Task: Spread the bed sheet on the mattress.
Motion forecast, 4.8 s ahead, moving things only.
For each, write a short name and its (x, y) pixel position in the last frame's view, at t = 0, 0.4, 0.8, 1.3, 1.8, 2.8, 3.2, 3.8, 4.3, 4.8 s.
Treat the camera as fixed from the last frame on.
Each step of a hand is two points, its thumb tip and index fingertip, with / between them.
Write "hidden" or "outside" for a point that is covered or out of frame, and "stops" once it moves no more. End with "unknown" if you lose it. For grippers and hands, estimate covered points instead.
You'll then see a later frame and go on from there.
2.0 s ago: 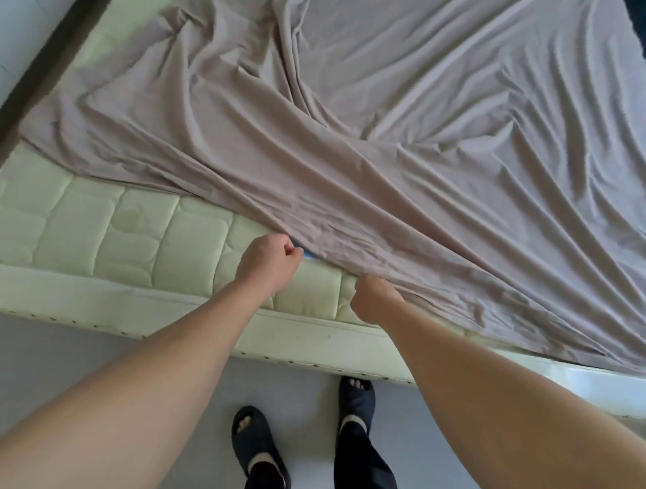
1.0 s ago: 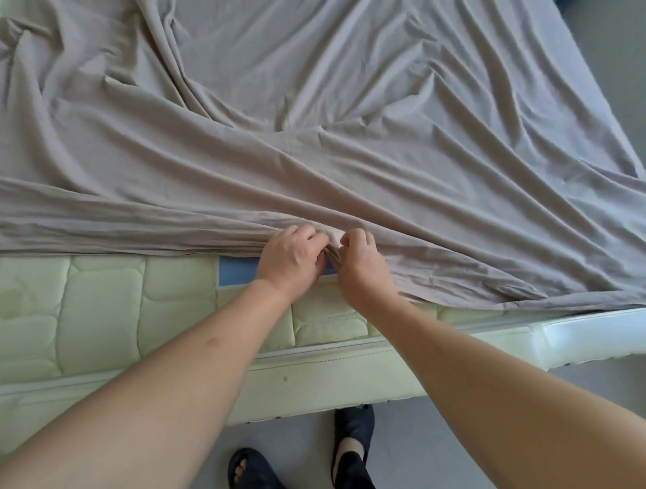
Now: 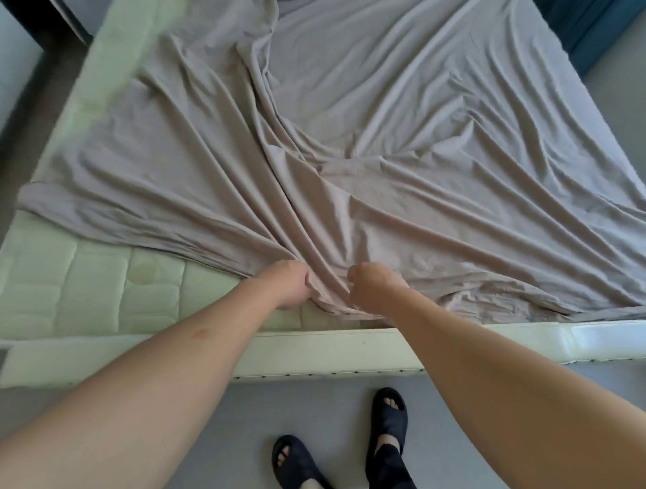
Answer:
taupe bed sheet: (368, 136) (368, 136) (368, 136) (217, 133) (170, 134) (142, 141) (67, 122) (30, 184) (429, 133) (429, 133)
left hand: (312, 289)/(307, 284) (153, 273)/(149, 271) (114, 266)/(120, 258) (91, 248)/(110, 240) (45, 284)/(53, 290) (51, 218)/(34, 216) outside outside outside outside
right hand: (361, 288)/(351, 284) (206, 259)/(199, 260) (167, 246)/(160, 250) (158, 246)/(152, 246) (112, 285)/(125, 286) (66, 256)/(87, 240) outside outside outside outside

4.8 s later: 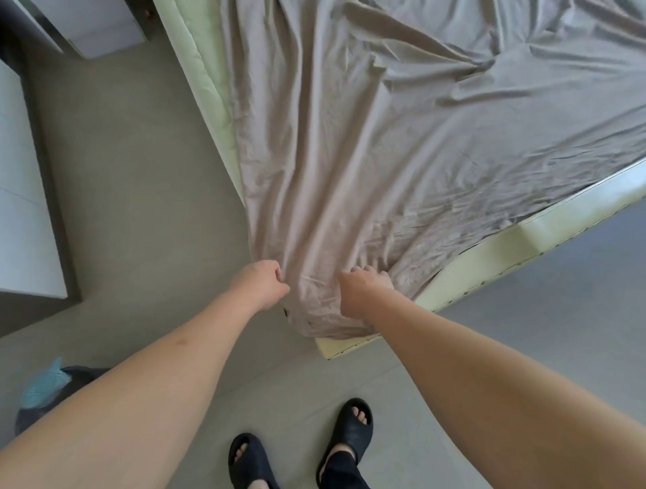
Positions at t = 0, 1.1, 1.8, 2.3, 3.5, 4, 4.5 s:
taupe bed sheet: (414, 101) (414, 101) (414, 101) (414, 101) (414, 101) outside outside
left hand: (284, 288)/(279, 287) (204, 156)/(195, 157) outside outside outside outside outside
right hand: (352, 304)/(348, 286) (248, 157)/(245, 160) outside outside outside outside outside

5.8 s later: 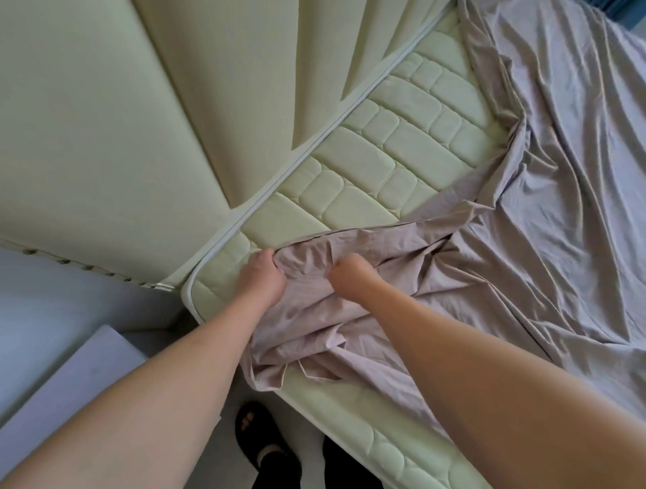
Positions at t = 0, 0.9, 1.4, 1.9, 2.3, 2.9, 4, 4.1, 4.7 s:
taupe bed sheet: (550, 242) (462, 189) (409, 229) (422, 251) (456, 278) (453, 337) (635, 437) (637, 436) outside
left hand: (278, 268)/(274, 257) (191, 296)/(186, 299) (171, 284)/(162, 299) (268, 366)/(262, 341) (257, 356)/(266, 359) (217, 387)/(212, 390) outside outside outside
right hand: (336, 278)/(327, 280) (244, 251)/(236, 241) (250, 306)/(254, 305) (289, 347)/(300, 334) (322, 375)/(322, 375) (302, 448)/(308, 450) outside outside outside

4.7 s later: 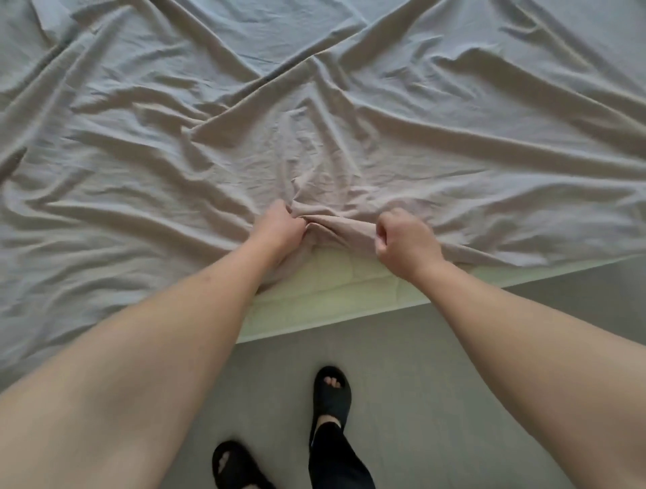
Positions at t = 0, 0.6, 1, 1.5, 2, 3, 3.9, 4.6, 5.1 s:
taupe bed sheet: (303, 121) (279, 121) (267, 125) (263, 132) (302, 127) (484, 111) (526, 84) outside outside
left hand: (298, 223)/(294, 221) (266, 243)/(268, 234) (272, 269)/(275, 266) (272, 303)/(273, 313) (326, 326)/(323, 334) (524, 225)/(530, 229) (551, 221)/(547, 227) outside outside
right hand: (383, 237)/(382, 232) (382, 216)/(385, 207) (334, 255)/(333, 231) (346, 291)/(344, 286) (421, 366)/(419, 371) (563, 274)/(549, 270) (625, 345)/(619, 355) unknown

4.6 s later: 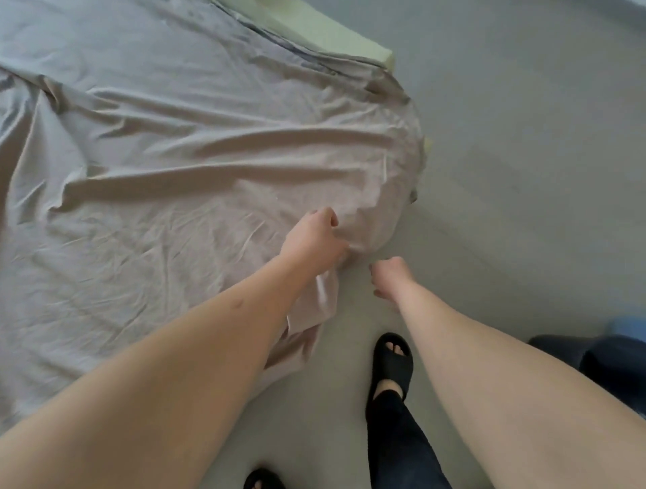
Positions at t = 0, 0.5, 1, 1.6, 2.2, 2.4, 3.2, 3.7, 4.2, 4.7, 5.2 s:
taupe bed sheet: (161, 171) (250, 113) (253, 87) (267, 76) (304, 58) (291, 78) (238, 86) (124, 192) stops
left hand: (341, 241)/(335, 223) (385, 171)/(373, 180) (401, 153)/(402, 163) (419, 154)/(424, 163) (408, 150)/(410, 162) (391, 168)/(393, 177) (355, 136)/(356, 141) (321, 151)/(313, 140) (90, 258)/(93, 261) outside unknown

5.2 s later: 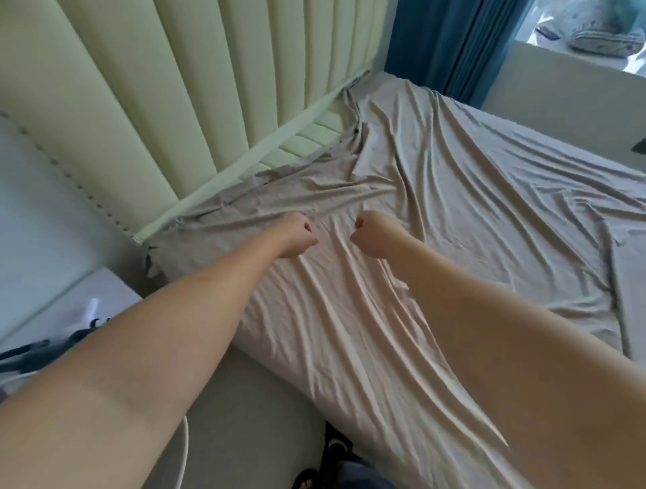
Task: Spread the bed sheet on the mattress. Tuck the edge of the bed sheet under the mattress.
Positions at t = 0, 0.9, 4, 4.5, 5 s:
taupe bed sheet: (469, 212) (230, 156) hidden (303, 155) (328, 134)
left hand: (316, 238)/(309, 244) (115, 226)/(112, 235) unknown
right hand: (359, 235)/(358, 235) (170, 198)/(175, 201) unknown

